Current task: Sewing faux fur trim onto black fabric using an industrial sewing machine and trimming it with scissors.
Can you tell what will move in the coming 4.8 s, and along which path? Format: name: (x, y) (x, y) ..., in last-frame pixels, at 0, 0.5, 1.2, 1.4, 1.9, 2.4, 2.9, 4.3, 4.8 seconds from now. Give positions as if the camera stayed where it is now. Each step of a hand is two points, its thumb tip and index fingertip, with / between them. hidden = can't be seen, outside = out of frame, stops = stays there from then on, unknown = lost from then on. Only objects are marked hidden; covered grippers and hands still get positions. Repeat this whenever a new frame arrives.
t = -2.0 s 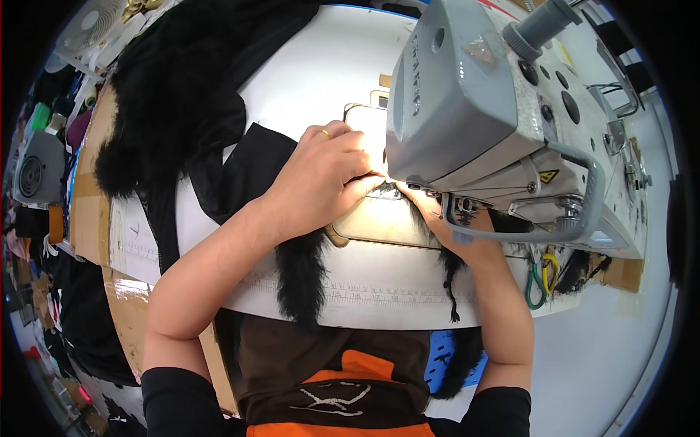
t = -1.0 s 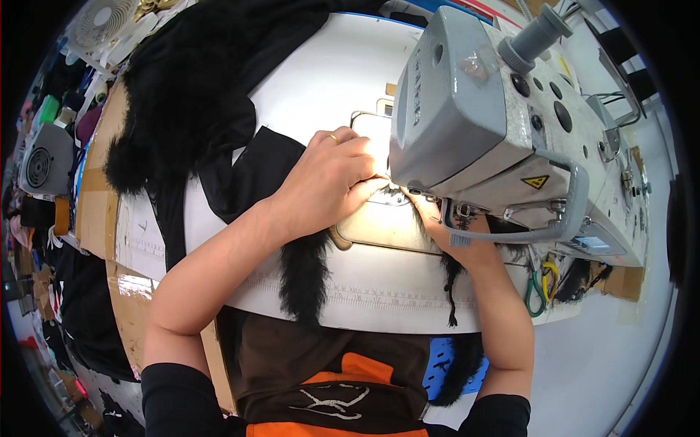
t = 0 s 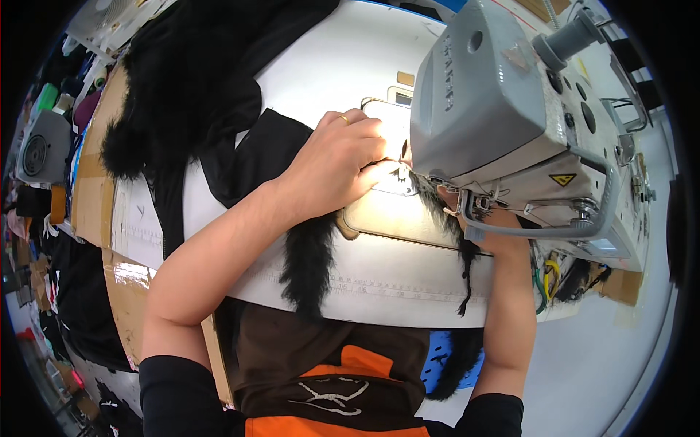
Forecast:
long black faux fur strip: (310, 251) (310, 255) (385, 285) (386, 301) (378, 297) (443, 326) (448, 321) (319, 337) (434, 300)
scissors with green and yellow handles: (545, 279) (545, 279) (545, 279) (545, 279) (545, 279) (545, 279) (535, 265) (459, 368) (433, 362)
left hand: (388, 169)/(373, 168) (386, 177)/(375, 172) (350, 284)/(370, 270) (349, 300)/(368, 290) (299, 289)/(305, 280) (431, 332)/(444, 323) (439, 324)/(443, 317) (419, 320)/(437, 309) (414, 303)/(432, 297)
right hand: (456, 214)/(457, 189) (422, 214)/(437, 195) (417, 288)/(412, 274) (419, 305)/(415, 294) (453, 313)/(451, 299) (462, 330)/(459, 318) (537, 288)/(551, 261) (449, 372)/(447, 349) (418, 374)/(415, 350)

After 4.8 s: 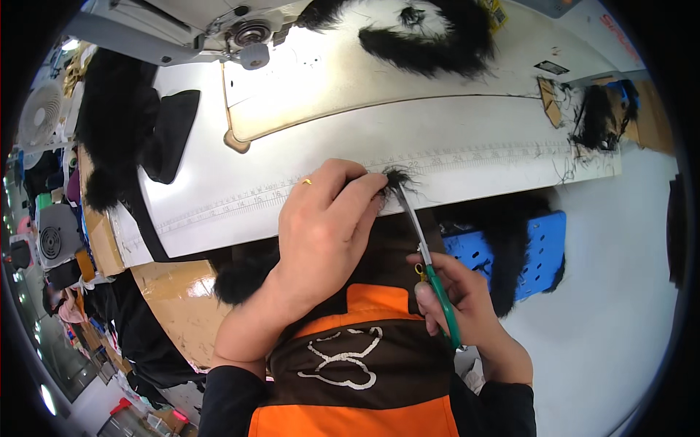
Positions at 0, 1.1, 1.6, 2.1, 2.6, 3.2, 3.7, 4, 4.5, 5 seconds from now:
long black faux fur strip: (387, 184) (393, 179) (341, 198) (286, 203) (283, 202) (300, 128) (344, 91) (342, 89) (327, 84) (328, 71)
scissors with green and yellow handles: (429, 268) (425, 261) (451, 259) (460, 259) (463, 258) (499, 208) (300, 218) (288, 194) (267, 150) (340, 153)
left hand: (366, 196)/(377, 179) (374, 188)/(384, 173) (267, 236)/(264, 221) (201, 234)/(197, 225) (199, 231)/(194, 223) (208, 172)/(209, 162) (235, 131)/(242, 132) (232, 129)/(241, 131) (233, 114)/(242, 116) (216, 125)/(217, 117)
right hand: (418, 288)/(411, 258) (412, 280)/(407, 254) (439, 261)/(432, 246) (456, 252)/(447, 241) (461, 252)/(451, 241) (490, 199)/(485, 195) (297, 223)/(302, 227) (280, 194)/(294, 211) (250, 162)/(296, 185) (329, 174)/(359, 164)

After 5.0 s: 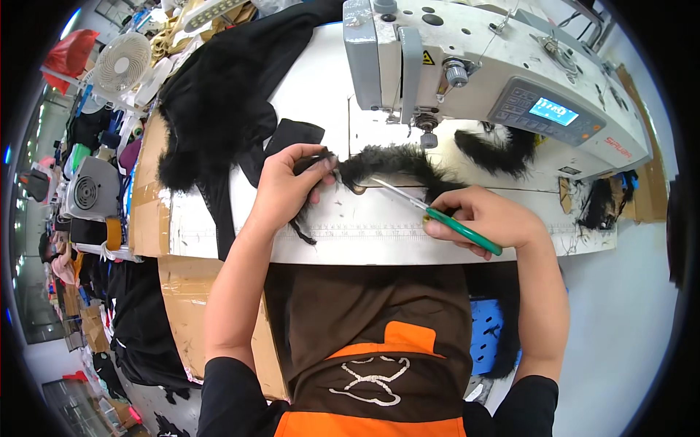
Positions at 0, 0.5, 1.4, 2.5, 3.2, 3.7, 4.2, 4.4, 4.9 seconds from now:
long black faux fur strip: (407, 163) (407, 163) (407, 163) (407, 163) (407, 163) (406, 178) (390, 205) (391, 223) (409, 226)
scissors with green and yellow handles: (434, 213) (461, 173) (538, 206) stops
short black faux fur piece with cord: (306, 180) (230, 199) (455, 214) (666, 264) hidden hidden hidden hidden hidden
left hand: (332, 162)/(326, 155) (243, 178)/(244, 183) (464, 173)/(478, 177) (437, 225)/(441, 204) (431, 221)/(439, 204) (336, 201)/(345, 184) (303, 206)/(300, 190) (307, 190)/(310, 172) (369, 176)/(381, 162)
right hand: (425, 226)/(435, 225) (458, 191)/(466, 166) (537, 214)/(549, 196) (659, 261)/(653, 254) (570, 217)/(569, 203) (469, 182)/(461, 159) (480, 202)/(482, 190) (467, 205)/(468, 189) (431, 185)/(424, 163)

